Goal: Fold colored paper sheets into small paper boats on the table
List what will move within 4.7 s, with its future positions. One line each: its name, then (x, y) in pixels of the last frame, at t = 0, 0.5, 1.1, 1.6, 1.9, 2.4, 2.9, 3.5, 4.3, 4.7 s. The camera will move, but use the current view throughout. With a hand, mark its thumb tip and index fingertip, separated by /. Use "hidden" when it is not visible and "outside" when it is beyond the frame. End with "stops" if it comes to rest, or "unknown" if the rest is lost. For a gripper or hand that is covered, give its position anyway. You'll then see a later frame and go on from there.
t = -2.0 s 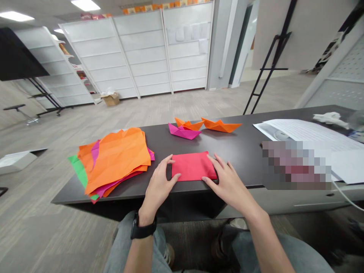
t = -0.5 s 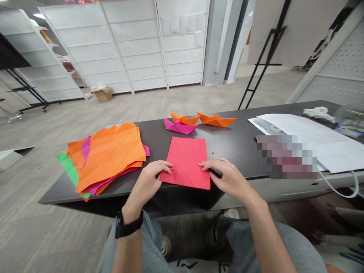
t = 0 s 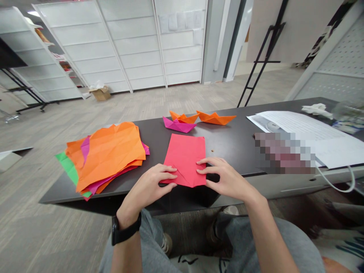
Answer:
red paper sheet: (186, 159) (186, 156) (186, 160) (184, 160) (182, 159) (182, 157) (181, 155) (184, 165) (187, 162) (191, 168)
left hand: (174, 184)/(178, 180) (172, 172)/(175, 171) (173, 189)/(177, 180) (183, 194)/(186, 180) (174, 178)/(178, 178) (177, 166)/(177, 167) (187, 182)/(189, 170) (163, 183)/(168, 182) (187, 172)/(189, 168) (183, 170)/(180, 152)
right hand: (205, 178)/(197, 176) (202, 164)/(200, 158) (209, 180)/(197, 174) (204, 181)/(196, 174) (206, 177)/(202, 177) (201, 167)/(201, 167) (209, 164)/(198, 161) (195, 177)/(189, 167) (195, 174)/(188, 169) (198, 167)/(192, 147)

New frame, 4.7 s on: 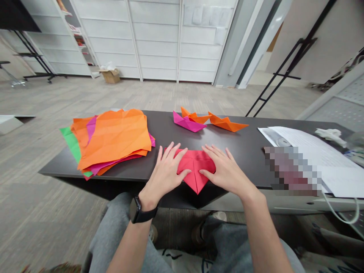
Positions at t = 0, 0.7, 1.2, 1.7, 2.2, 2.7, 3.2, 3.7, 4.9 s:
red paper sheet: (196, 168) (194, 169) (193, 168) (194, 171) (195, 161) (190, 163) (189, 164) (193, 159) (184, 155)
left hand: (188, 169)/(188, 150) (188, 171)/(184, 161) (178, 162)/(180, 157) (175, 186)/(178, 173) (167, 160)/(168, 151) (169, 158)/(174, 158) (167, 179)/(171, 173) (167, 159)/(170, 161) (164, 163)/(166, 157)
right hand: (202, 169)/(200, 148) (201, 169)/(201, 161) (206, 166)/(204, 169) (211, 186)/(202, 171) (219, 164)/(214, 161) (210, 161)/(204, 160) (215, 176)/(208, 177) (209, 160)/(210, 159) (203, 164)/(202, 153)

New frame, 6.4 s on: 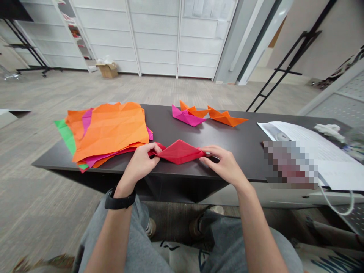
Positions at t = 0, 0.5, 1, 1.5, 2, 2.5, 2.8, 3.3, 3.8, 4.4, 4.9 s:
red paper sheet: (180, 152) (186, 148) (188, 142) (190, 143) (187, 142) (187, 143) (186, 142) (187, 147) (185, 145) stops
left hand: (158, 157)/(159, 158) (167, 156)/(165, 157) (165, 151)/(163, 151) (167, 153)/(163, 154) (166, 151)/(161, 145) (165, 150)/(161, 144) (164, 151)/(165, 147) (164, 150)/(162, 144) (163, 150)/(161, 144) (162, 149)/(159, 143) (163, 150)/(158, 145)
right hand: (201, 157)/(197, 153) (210, 148)/(207, 150) (212, 146)/(210, 147) (215, 144)/(211, 145) (215, 146)/(219, 145) (215, 148)/(221, 142) (221, 145)/(214, 141) (213, 154)/(213, 142) (205, 156)/(215, 158) (207, 156)/(210, 162) (207, 156)/(213, 153)

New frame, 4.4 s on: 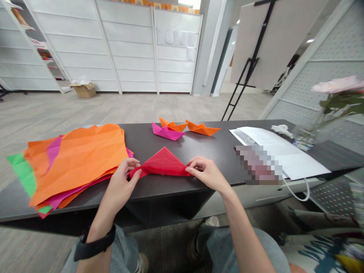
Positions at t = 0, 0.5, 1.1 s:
right hand: (185, 169)/(189, 175) (185, 169)/(190, 166) (190, 162)/(193, 157)

